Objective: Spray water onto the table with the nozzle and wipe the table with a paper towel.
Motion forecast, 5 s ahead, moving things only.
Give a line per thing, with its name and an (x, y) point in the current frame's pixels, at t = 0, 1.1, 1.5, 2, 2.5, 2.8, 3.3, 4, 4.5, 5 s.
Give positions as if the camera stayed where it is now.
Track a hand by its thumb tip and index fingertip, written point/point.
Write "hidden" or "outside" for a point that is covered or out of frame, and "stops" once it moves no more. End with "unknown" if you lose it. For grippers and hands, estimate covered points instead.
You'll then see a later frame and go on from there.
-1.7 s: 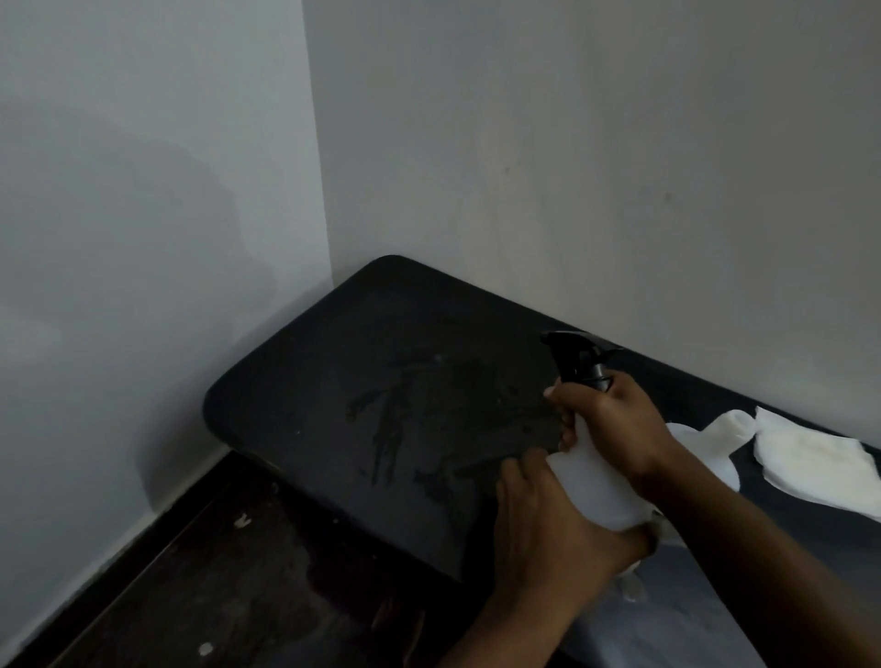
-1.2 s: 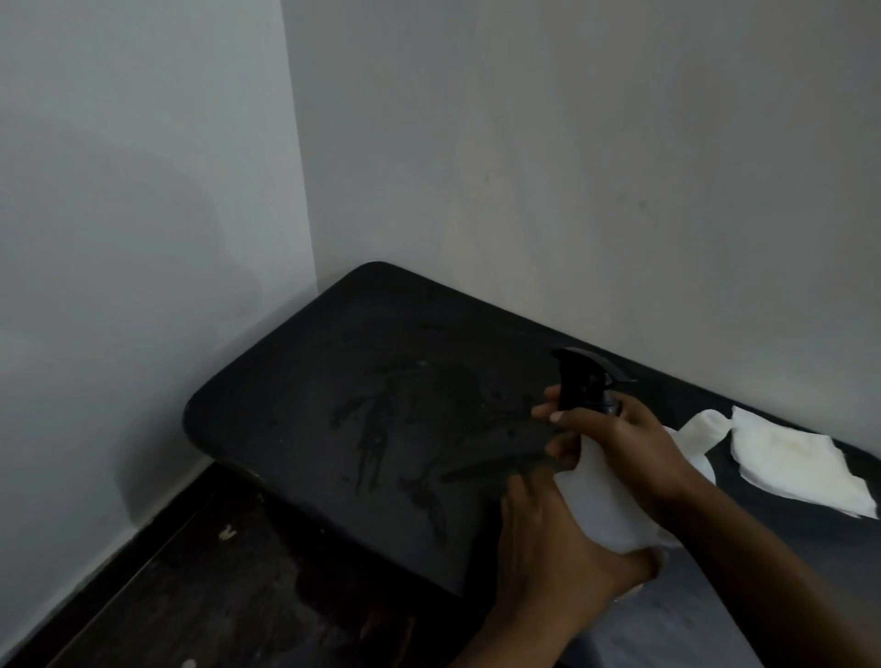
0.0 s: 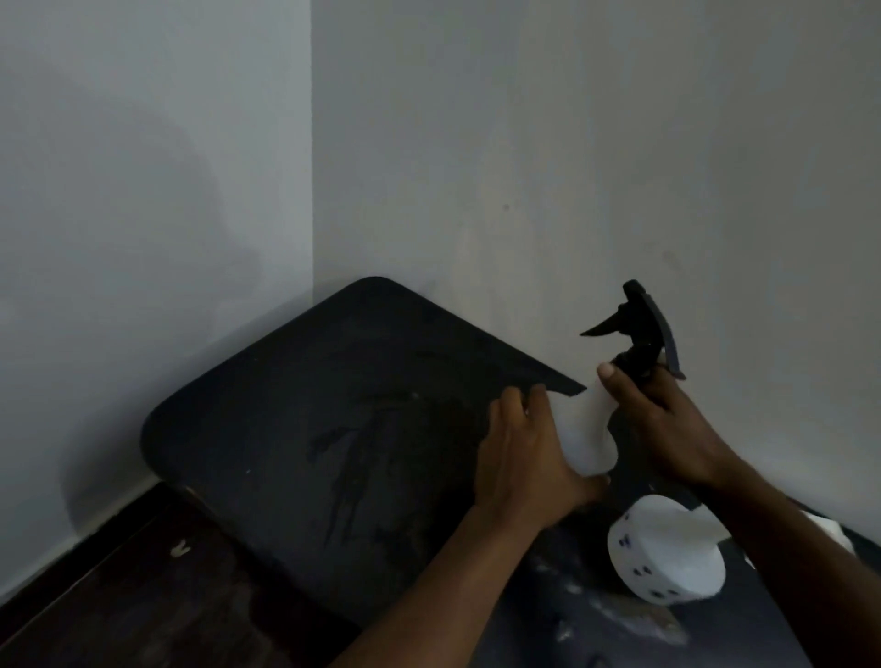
white spray bottle with black nozzle: (592, 410) (541, 342) (534, 341) stops
white paper towel: (826, 530) (826, 530) (826, 530) (826, 530) (857, 564) (840, 560) (877, 389) (519, 470) (388, 424) (426, 429)
left hand: (612, 482)/(551, 385) (557, 381)/(508, 328) (552, 391)/(504, 321) (533, 377)/(494, 346) (613, 381)/(584, 338) (590, 372)/(567, 335) (651, 326)/(617, 308) (470, 365)/(448, 338) (359, 317)/(353, 314) (367, 316)/(357, 312)
right hand: (606, 365)/(588, 392) (543, 308)/(543, 302) (538, 309)/(542, 308) (712, 340)/(708, 349) (723, 507)/(750, 529) (780, 514)/(765, 519) outside (506, 454)/(515, 454) (361, 415)/(405, 377) (399, 430)/(445, 390)

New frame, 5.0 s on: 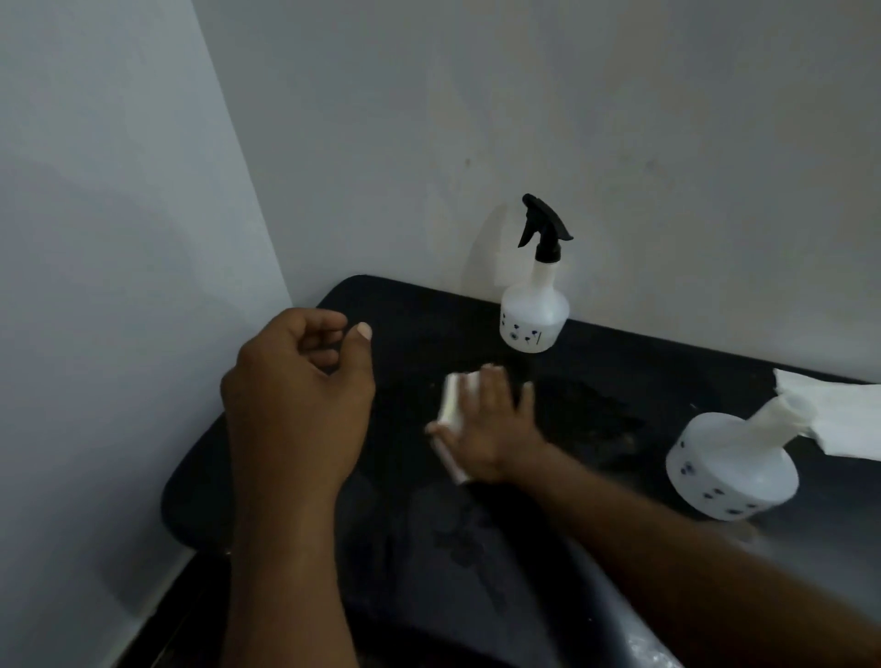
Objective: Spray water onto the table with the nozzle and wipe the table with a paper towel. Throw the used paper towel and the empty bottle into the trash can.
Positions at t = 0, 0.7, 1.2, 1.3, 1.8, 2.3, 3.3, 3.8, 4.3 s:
white plastic bottle without nozzle: (735, 461) (735, 461) (735, 461) (735, 461) (735, 461) (735, 461) (735, 461) (773, 443) outside
white paper towel: (454, 417) (477, 516) (554, 399) (483, 423) (580, 502) (632, 406) outside outside hidden
left hand: (360, 321)/(348, 319) (424, 321)/(415, 318) (411, 329)/(402, 326) (426, 332)/(417, 327) (476, 347)/(467, 338) (549, 386)/(542, 364) (781, 459)/(770, 432) outside/(840, 406) outside
right hand: (427, 426)/(460, 371) (452, 507)/(493, 448) (530, 387)/(588, 363) (458, 418)/(510, 375) (556, 488)/(578, 428) (618, 390)/(656, 367) (863, 533)/(800, 524) outside outside

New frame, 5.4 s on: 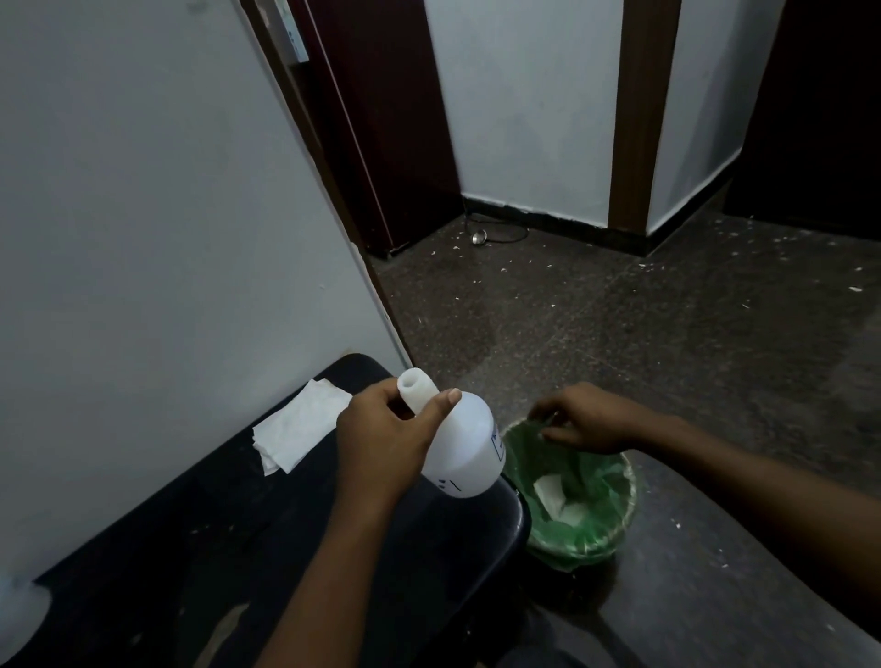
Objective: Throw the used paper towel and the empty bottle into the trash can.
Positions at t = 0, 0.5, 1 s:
white plastic bottle without nozzle: (458, 441) (502, 463) (538, 431)
left hand: (456, 390)/(437, 394) (520, 420)/(447, 362) (516, 421)/(440, 348)
right hand: (541, 434)/(527, 416) (513, 427)/(498, 392) (528, 396)/(536, 383)

